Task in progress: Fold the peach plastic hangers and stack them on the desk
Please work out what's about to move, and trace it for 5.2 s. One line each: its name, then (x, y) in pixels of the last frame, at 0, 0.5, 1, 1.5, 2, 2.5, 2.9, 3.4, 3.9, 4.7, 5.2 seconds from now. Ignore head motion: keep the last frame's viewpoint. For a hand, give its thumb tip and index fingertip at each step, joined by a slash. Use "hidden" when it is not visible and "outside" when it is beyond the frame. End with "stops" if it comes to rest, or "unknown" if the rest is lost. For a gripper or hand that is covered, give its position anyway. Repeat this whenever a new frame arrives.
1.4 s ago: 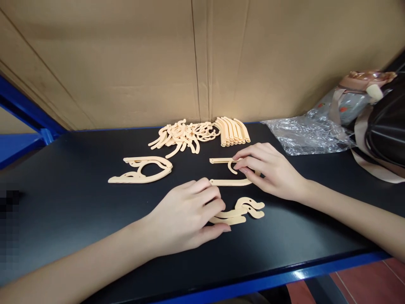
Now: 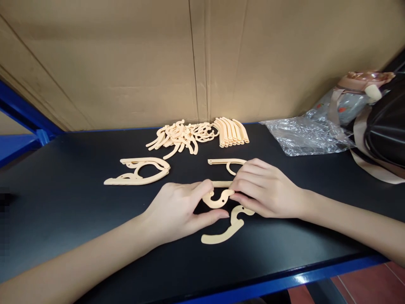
peach folding hanger frame: (232, 171) (230, 172) (231, 175) (230, 174) (229, 174) (230, 176) (230, 177) (230, 178) (230, 180) (231, 179) (233, 178)
peach hooked hanger clip: (209, 198) (208, 179) (201, 177) (200, 184) (201, 186) (204, 189) (206, 190) (206, 191) (206, 197) (213, 184) (217, 176)
left hand: (225, 210)/(203, 204) (207, 184)/(202, 195) (198, 178)/(192, 192) (212, 189)/(193, 195) (213, 189)/(193, 197) (211, 195)/(194, 200) (212, 194)/(195, 199) (212, 196)/(196, 199) (212, 196)/(196, 202) (205, 194)/(200, 199) (201, 191)/(217, 191)
right hand: (232, 196)/(234, 195) (237, 178)/(235, 174) (236, 192)/(232, 190) (237, 190)/(234, 188) (237, 191)/(235, 188) (238, 194)/(236, 192) (238, 194)/(239, 192) (238, 195)/(239, 192) (239, 197)/(239, 194) (239, 196)/(236, 190) (238, 180)/(225, 167)

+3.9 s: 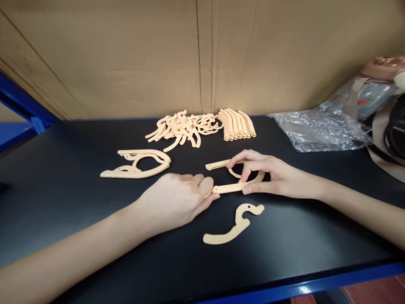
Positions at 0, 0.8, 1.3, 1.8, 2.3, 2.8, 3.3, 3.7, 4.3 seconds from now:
peach folding hanger frame: (236, 176) (237, 175) (239, 174) (239, 175) (239, 176) (237, 178) (223, 172) (221, 173) (212, 173)
peach hooked hanger clip: (208, 193) (216, 179) (220, 171) (221, 174) (219, 180) (223, 184) (210, 167) (214, 168) (209, 160)
left hand: (215, 193)/(198, 198) (208, 190)/(202, 196) (203, 187)/(221, 187) (203, 189)/(217, 195) (218, 203)/(211, 196) (209, 201)/(214, 200) (205, 176)/(207, 170) (209, 179)/(215, 168) (209, 179)/(209, 167)
right hand: (245, 194)/(245, 191) (245, 193)/(241, 187) (244, 176)/(230, 162) (246, 167)/(232, 158) (248, 163)/(234, 160) (246, 165)/(234, 160) (249, 169)/(233, 176) (247, 175)/(233, 178) (248, 178)/(226, 176)

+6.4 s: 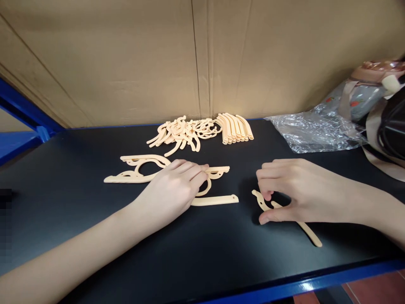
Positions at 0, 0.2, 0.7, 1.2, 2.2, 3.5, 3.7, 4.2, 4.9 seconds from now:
peach folding hanger frame: (202, 189) (204, 189) (212, 196) (212, 193) (211, 184) (207, 182) stops
peach hooked hanger clip: (215, 174) (215, 173) (219, 170) (221, 170) (219, 165) stops
peach hooked hanger clip: (282, 210) (270, 197) (246, 190) (247, 189) (246, 180) (248, 183) (247, 186) (248, 190) (246, 192)
left hand: (198, 180)/(206, 180) (201, 182)/(208, 179) (222, 211)/(222, 198) (220, 203)/(210, 206) (217, 193)/(214, 194) (217, 198)/(214, 198) stops
right hand: (259, 217)/(275, 204) (262, 204)/(268, 205) (251, 197)/(250, 196) (251, 192)/(252, 195) (247, 184)/(248, 185) (246, 192)/(237, 193) (246, 193)/(237, 192) (246, 198)/(236, 188) (247, 199)/(238, 186)

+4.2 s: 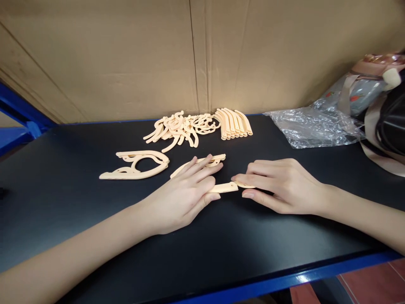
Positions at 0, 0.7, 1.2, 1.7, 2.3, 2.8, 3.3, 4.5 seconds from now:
peach folding hanger frame: (205, 180) (205, 180) (205, 180) (206, 176) (205, 187) (205, 187) (205, 189) (234, 192)
peach hooked hanger clip: (216, 160) (216, 160) (216, 159) (214, 157) (212, 156) (209, 154) (211, 157) (219, 174)
peach hooked hanger clip: (246, 185) (244, 187) (245, 190) (244, 187) (234, 192) (228, 198) (220, 217) (243, 184)
left hand: (217, 196)/(215, 192) (216, 195)/(213, 194) (214, 195)/(212, 194) (214, 196)/(219, 198) (210, 180)/(213, 173) (209, 177)/(212, 167) (201, 166)/(213, 165) (215, 189)/(223, 180)
right hand: (245, 193)/(235, 183) (245, 194)/(236, 182) (243, 198)/(235, 186) (247, 193)/(241, 190) (247, 203)/(241, 203) (241, 237)/(234, 210) (247, 238)/(233, 234) (244, 178)/(238, 169)

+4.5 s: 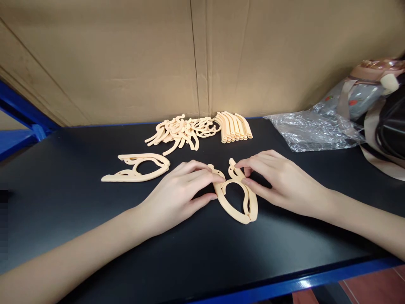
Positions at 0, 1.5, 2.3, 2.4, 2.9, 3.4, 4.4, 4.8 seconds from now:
peach folding hanger frame: (234, 195) (227, 188) (228, 188) (228, 188) (200, 154) (134, 151) (141, 164) (141, 164)
peach hooked hanger clip: (244, 187) (212, 196) (213, 197) (213, 197) hidden hidden hidden hidden
left hand: (215, 192)/(224, 183) (221, 208)/(222, 167) (215, 203)/(221, 164) (215, 202)/(221, 164) (196, 174)/(196, 141) (128, 163)/(124, 118) (131, 177)/(139, 152) (130, 177)/(139, 152)
right hand: (244, 181)/(238, 173) (242, 185)/(230, 169) (242, 185)/(230, 173) (242, 185)/(230, 173) (249, 159)/(236, 161) (246, 161)/(234, 167) (243, 176)/(234, 177) (243, 177)/(234, 177)

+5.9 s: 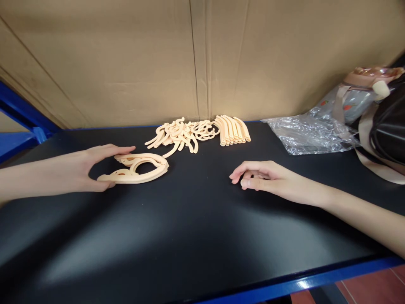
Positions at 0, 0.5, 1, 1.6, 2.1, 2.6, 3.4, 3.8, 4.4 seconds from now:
peach hooked hanger clip: hidden hidden hidden (175, 126) (179, 110) (228, 191) (225, 203) stops
left hand: (117, 178)/(131, 150) (114, 178)/(130, 151) (120, 150)/(129, 139) (177, 133)/(171, 133) (171, 112)/(170, 122) (209, 190)/(197, 211) (208, 162)/(201, 167) (194, 131)/(191, 129) (184, 125)/(195, 129)
right hand: (240, 184)/(232, 183) (241, 184)/(232, 183) (242, 186)/(232, 186) (242, 186)/(232, 184) (243, 188)/(233, 184) (239, 182)/(231, 174) (239, 186)/(237, 187) (239, 185)/(235, 186) (238, 184)/(235, 185)

